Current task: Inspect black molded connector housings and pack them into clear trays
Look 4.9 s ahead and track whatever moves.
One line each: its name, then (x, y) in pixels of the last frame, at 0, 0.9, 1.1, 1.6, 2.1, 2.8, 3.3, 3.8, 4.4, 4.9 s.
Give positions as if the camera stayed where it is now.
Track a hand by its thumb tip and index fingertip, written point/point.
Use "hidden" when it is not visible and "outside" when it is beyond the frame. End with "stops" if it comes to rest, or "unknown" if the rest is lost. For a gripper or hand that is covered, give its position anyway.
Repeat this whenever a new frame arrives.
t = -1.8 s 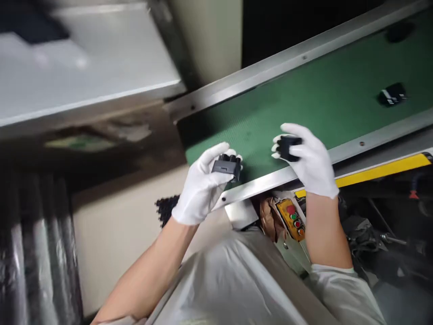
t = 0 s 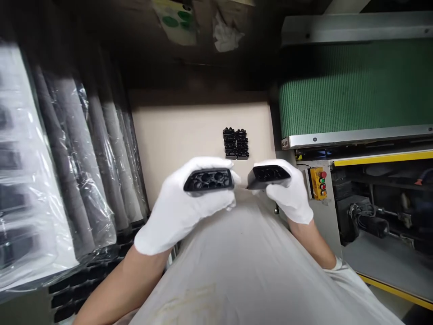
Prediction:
black connector housing: (209, 181) (213, 194) (209, 200) (201, 212) (191, 210) (145, 229) (130, 264) (106, 310) outside outside
black connector housing: (269, 176) (252, 190) (249, 197) (239, 209) (224, 202) (175, 236) (151, 275) outside outside outside
left hand: (239, 194)/(231, 165) (236, 209)/(232, 184) (233, 216)/(228, 189) (221, 227)/(221, 200) (197, 219)/(204, 192) (161, 235)/(148, 211) (135, 276)/(146, 229) outside/(128, 256) outside/(84, 319) outside
right hand: (259, 183)/(254, 172) (232, 204)/(240, 177) (229, 210)/(237, 183) (219, 223)/(229, 195) (233, 199)/(223, 193) (172, 236)/(166, 210) (136, 282)/(152, 235) outside/(124, 285) outside/(143, 321) outside

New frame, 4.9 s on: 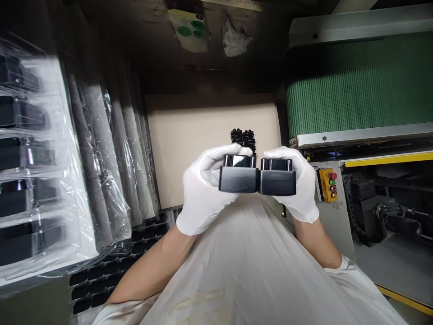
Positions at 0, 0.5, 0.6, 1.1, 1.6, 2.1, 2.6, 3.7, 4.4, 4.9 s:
black connector housing: (239, 174) (253, 186) (257, 189) (246, 187) (246, 200) (265, 205) (290, 228) (300, 252) (310, 267) (311, 261)
black connector housing: (278, 177) (292, 186) (277, 183) (259, 193) (279, 207) (296, 209) (315, 227) (335, 254) (352, 258) (343, 245)
left hand: (260, 180)/(238, 149) (258, 183)/(241, 154) (256, 178)/(251, 160) (243, 195)/(249, 178) (260, 206)/(249, 192) (267, 229)/(269, 179) (299, 237)/(292, 204) (311, 269)/(294, 222) (321, 279)/(320, 238) (330, 285)/(321, 244)
right hand: (252, 186)/(264, 159) (270, 183)/(274, 168) (267, 180)/(268, 168) (259, 196)/(256, 188) (272, 212)/(269, 200) (290, 211)/(287, 196) (307, 227)/(302, 210) (339, 270)/(312, 221) (357, 259)/(330, 234) (347, 243)/(327, 229)

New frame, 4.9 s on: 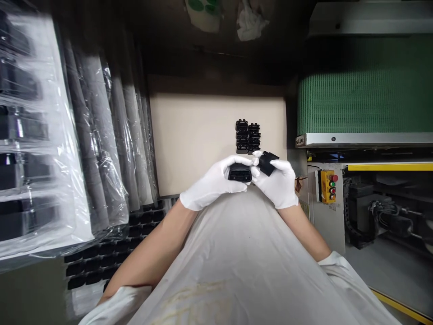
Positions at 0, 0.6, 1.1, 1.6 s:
black connector housing: (239, 173) (222, 153) (221, 122) (227, 144)
black connector housing: (268, 163) (263, 163) (247, 131) (243, 145)
left hand: (250, 186)/(252, 164) (232, 146)/(221, 153) (221, 133)/(219, 127) (221, 149)/(229, 147)
right hand: (270, 161)/(258, 154) (264, 150)/(258, 155) (239, 129)/(245, 123) (241, 148)/(240, 139)

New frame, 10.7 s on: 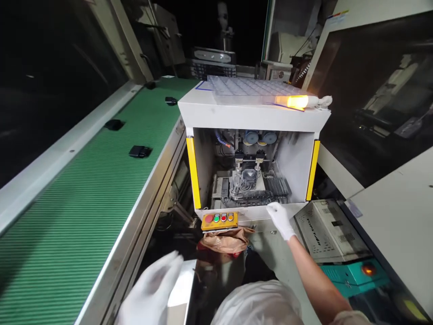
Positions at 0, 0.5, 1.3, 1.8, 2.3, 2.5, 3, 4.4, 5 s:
black connector housing: hidden hidden hidden hidden outside outside outside (203, 223) (185, 148)
black connector housing: hidden hidden hidden hidden outside outside outside (232, 208) (215, 146)
black connector housing: (239, 156) (223, 197) (230, 227) (221, 211) (215, 274) (212, 302) (202, 265) hidden hidden
black connector housing: (260, 155) (257, 196) (277, 219) (282, 207) (238, 189) (227, 218) (190, 231) stops
left hand: (187, 247)/(184, 244) (235, 204)/(233, 196) (247, 235)/(241, 227) (245, 214)/(239, 209) unknown
right hand: (268, 200)/(270, 203) (246, 203)/(246, 198) (261, 226)/(263, 224) (269, 209)/(271, 208) (241, 200)/(243, 201) (235, 236)/(236, 231) (207, 226)/(205, 231) (227, 213)/(231, 213) (210, 153)/(215, 156)

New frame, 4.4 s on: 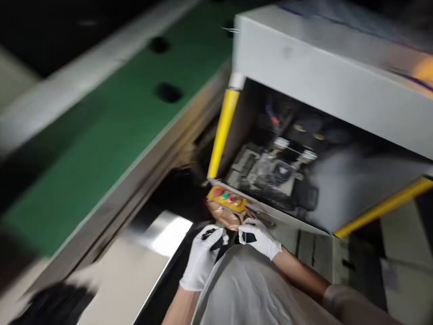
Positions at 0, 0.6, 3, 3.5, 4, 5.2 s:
black connector housing: (210, 237) (242, 143) hidden hidden hidden hidden
black connector housing: (248, 237) (279, 161) hidden hidden hidden hidden
black connector housing: hidden hidden (176, 258) (218, 293) (234, 249) (254, 272)
black handheld tool: hidden hidden hidden hidden (280, 178) (275, 210)
left hand: (225, 227)/(221, 231) (257, 154)/(250, 153) (189, 252)/(157, 263) (224, 285)/(215, 293) (234, 245)/(234, 246) (252, 267)/(250, 272)
right hand: (239, 235)/(245, 235) (266, 156)/(269, 162) (293, 175)/(292, 180) (275, 208)/(274, 201) (269, 182)/(272, 189) (280, 218)/(282, 212)

